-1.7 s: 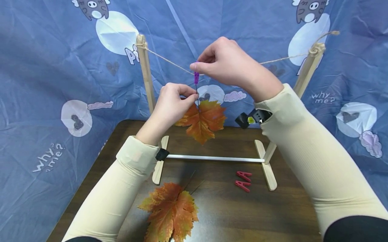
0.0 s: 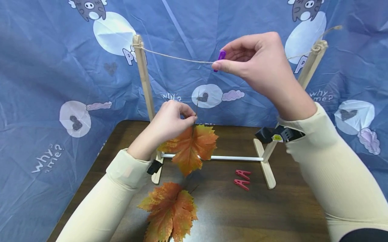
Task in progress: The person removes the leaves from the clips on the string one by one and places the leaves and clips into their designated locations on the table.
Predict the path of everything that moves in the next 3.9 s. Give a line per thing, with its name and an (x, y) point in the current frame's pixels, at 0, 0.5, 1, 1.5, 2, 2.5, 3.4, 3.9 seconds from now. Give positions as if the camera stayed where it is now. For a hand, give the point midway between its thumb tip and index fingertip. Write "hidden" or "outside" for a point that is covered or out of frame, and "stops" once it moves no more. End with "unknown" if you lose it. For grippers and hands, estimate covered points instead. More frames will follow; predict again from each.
orange maple leaf: (192, 149) (186, 157) (180, 173) (175, 185) (172, 197) (170, 205) (169, 211) (170, 212)
purple clip: (220, 59) (227, 92) (233, 118) (234, 138) (237, 156) (236, 168) (238, 184) (239, 194)
left hand: (194, 119) (192, 129) (188, 140) (183, 151) (181, 161) (178, 170) (172, 177) (172, 177)
right hand: (214, 64) (222, 98) (229, 119) (229, 139) (233, 154) (236, 168) (237, 184) (240, 190)

